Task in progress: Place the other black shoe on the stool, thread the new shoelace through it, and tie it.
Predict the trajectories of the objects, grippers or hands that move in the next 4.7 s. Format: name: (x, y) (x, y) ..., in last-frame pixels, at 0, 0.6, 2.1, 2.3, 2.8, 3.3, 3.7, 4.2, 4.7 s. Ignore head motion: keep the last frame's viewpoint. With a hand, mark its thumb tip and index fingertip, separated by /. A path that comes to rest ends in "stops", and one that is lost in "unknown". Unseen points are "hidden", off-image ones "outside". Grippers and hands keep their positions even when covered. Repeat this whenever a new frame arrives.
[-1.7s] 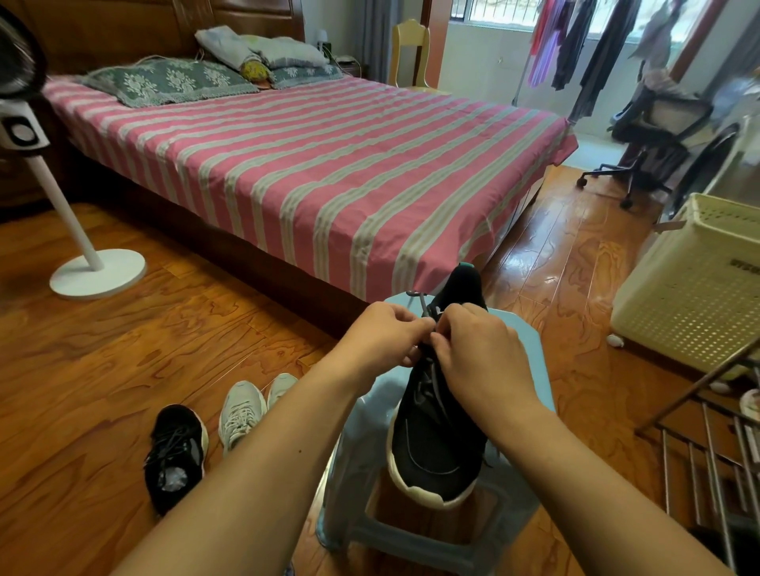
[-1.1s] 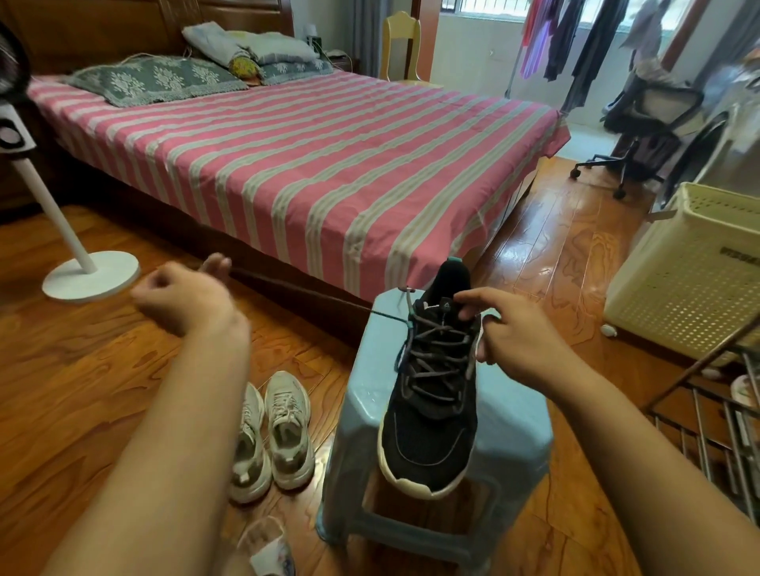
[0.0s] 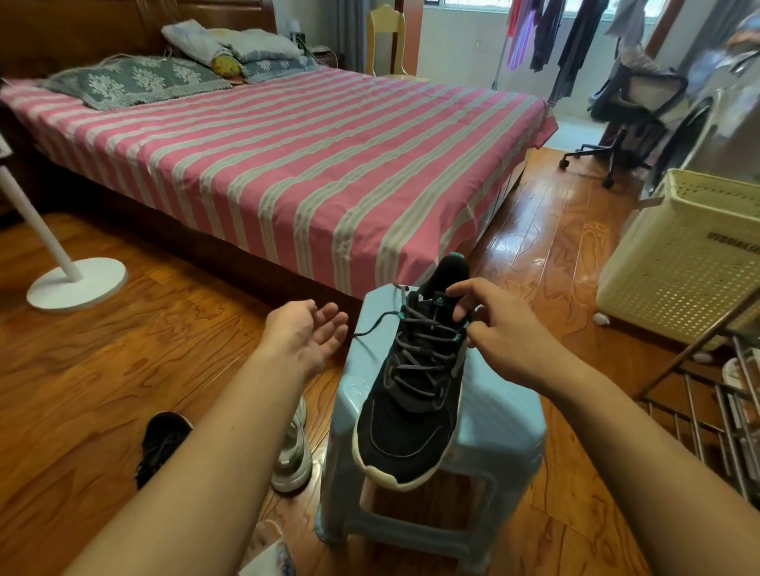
black sneaker with white sole: (418, 378) (446, 387) (456, 398) (453, 396) (455, 399) (456, 396) (453, 389) stops
dark gray shoelace: (416, 335) (422, 341) (456, 359) (453, 358) (453, 360) (452, 358) (434, 324) (446, 349) (439, 326)
left hand: (313, 308)/(324, 305) (355, 305)/(365, 306) (458, 310)/(470, 296) (455, 310)/(466, 298) (464, 312)/(470, 299) (463, 293)/(467, 298) outside (436, 308)/(434, 302) (434, 331)/(416, 339)
right hand: (478, 325)/(445, 292) (443, 330)/(442, 308) (481, 327)/(476, 341) (478, 328)/(473, 342) (474, 316)/(474, 332) (458, 323)/(457, 290) (462, 299)/(438, 304) (449, 304)/(438, 307) (459, 334)/(467, 337)

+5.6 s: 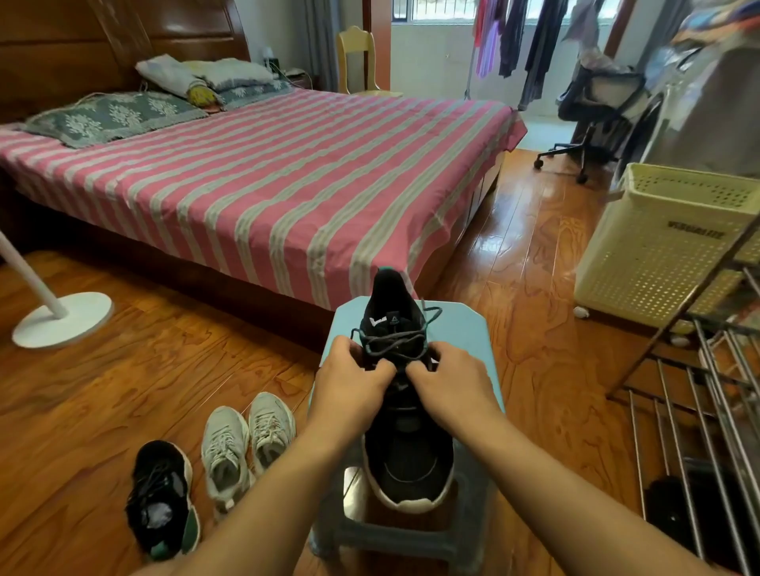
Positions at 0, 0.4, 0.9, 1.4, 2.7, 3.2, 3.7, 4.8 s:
dark gray shoelace: (398, 344) (397, 343) (396, 343) (398, 349) (399, 343) (409, 329) (396, 319) (402, 330)
left hand: (386, 356)/(368, 355) (374, 341)/(372, 347) (395, 381)/(377, 364) (372, 332)/(377, 334) (364, 326)/(384, 307) (419, 293)/(416, 295) (393, 303)/(406, 310) (347, 268)/(348, 297)
right hand: (413, 358)/(415, 359) (418, 359)/(422, 321) (407, 368)/(411, 346) (417, 312)/(412, 323) (435, 325)/(409, 313) (410, 220)/(406, 261) (421, 301)/(408, 302) (471, 297)/(466, 296)

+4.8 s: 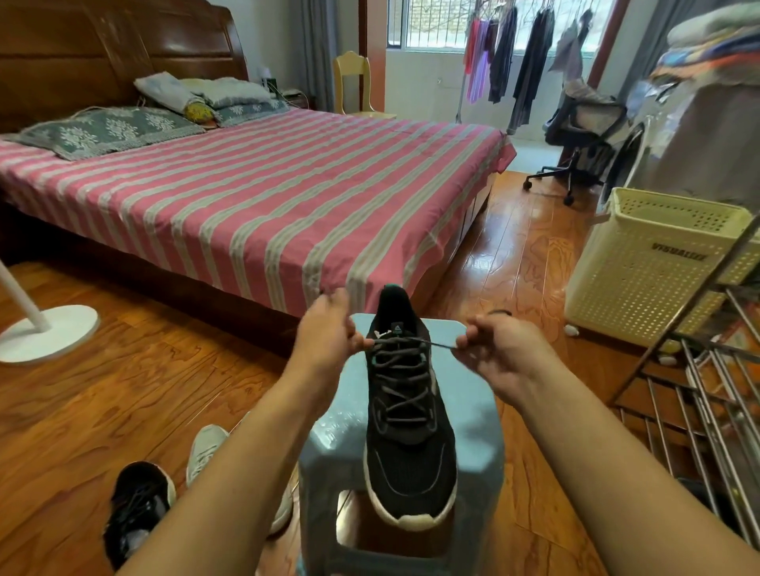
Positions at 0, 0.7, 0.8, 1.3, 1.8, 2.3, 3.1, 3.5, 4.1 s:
dark gray shoelace: (401, 349) (398, 331) (399, 331) (403, 334) (404, 356) (401, 345) (402, 339) (403, 343) (399, 346)
left hand: (347, 286)/(348, 315) (402, 305)/(421, 349) (403, 301)/(421, 337) (409, 305)/(414, 341) (385, 347)/(393, 340) (394, 315)/(372, 323) (384, 304)/(395, 299) (392, 313)/(405, 324) (384, 312)/(369, 315)
right hand: (469, 317)/(464, 315) (409, 316)/(394, 303) (405, 331)/(390, 305) (413, 295)/(408, 305) (453, 311)/(433, 299) (401, 320)/(389, 315) (411, 288)/(411, 281) (418, 298)/(407, 298) (397, 317)/(384, 309)

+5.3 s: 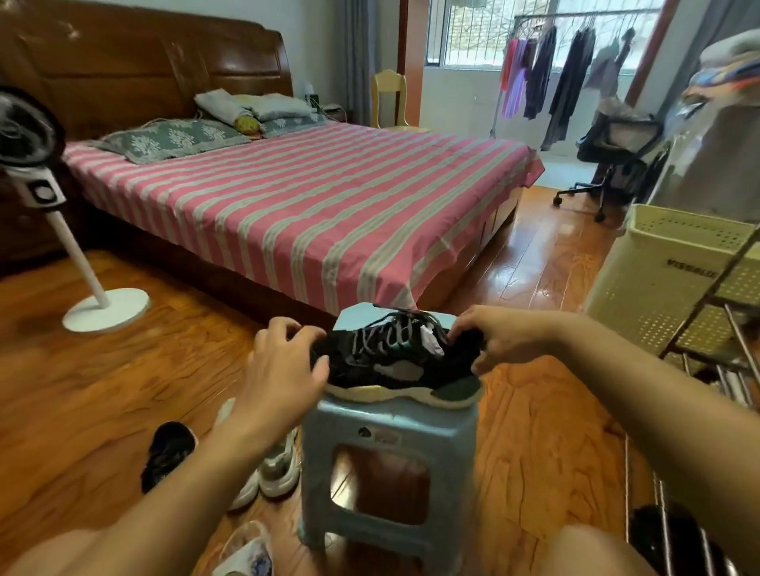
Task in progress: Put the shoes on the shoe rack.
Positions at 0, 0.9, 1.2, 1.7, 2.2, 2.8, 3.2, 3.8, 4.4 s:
black sneaker with white sole: (394, 362) (9, 548) (37, 488) (434, 181) outside outside stops
black sneaker with white sole: (167, 455) (149, 471) (139, 452) (535, 189) outside outside hidden hidden outside
off-white sneaker: (237, 463) (237, 463) (237, 463) (237, 463) (237, 463) (237, 463) (237, 463) (234, 452) (384, 177)
off-white sneaker: (280, 461) (280, 461) (280, 461) (280, 461) (280, 461) (280, 461) (280, 461) (272, 435) (446, 161)
dark gray shoelace: (394, 333) (3, 517) (38, 462) (471, 117) hidden hidden hidden hidden hidden
left hand: (326, 353)/(322, 330) outside/(21, 556) (30, 523)/(36, 503) (399, 232)/(404, 193) outside outside (205, 354)/(217, 351) (226, 478)/(222, 473) (361, 204)/(351, 185)
right hand: (472, 374)/(454, 356) (159, 521)/(158, 486) (156, 473)/(153, 466) (526, 240)/(534, 214) outside outside (253, 336)/(261, 346) (271, 464)/(268, 462) (422, 208)/(432, 195)

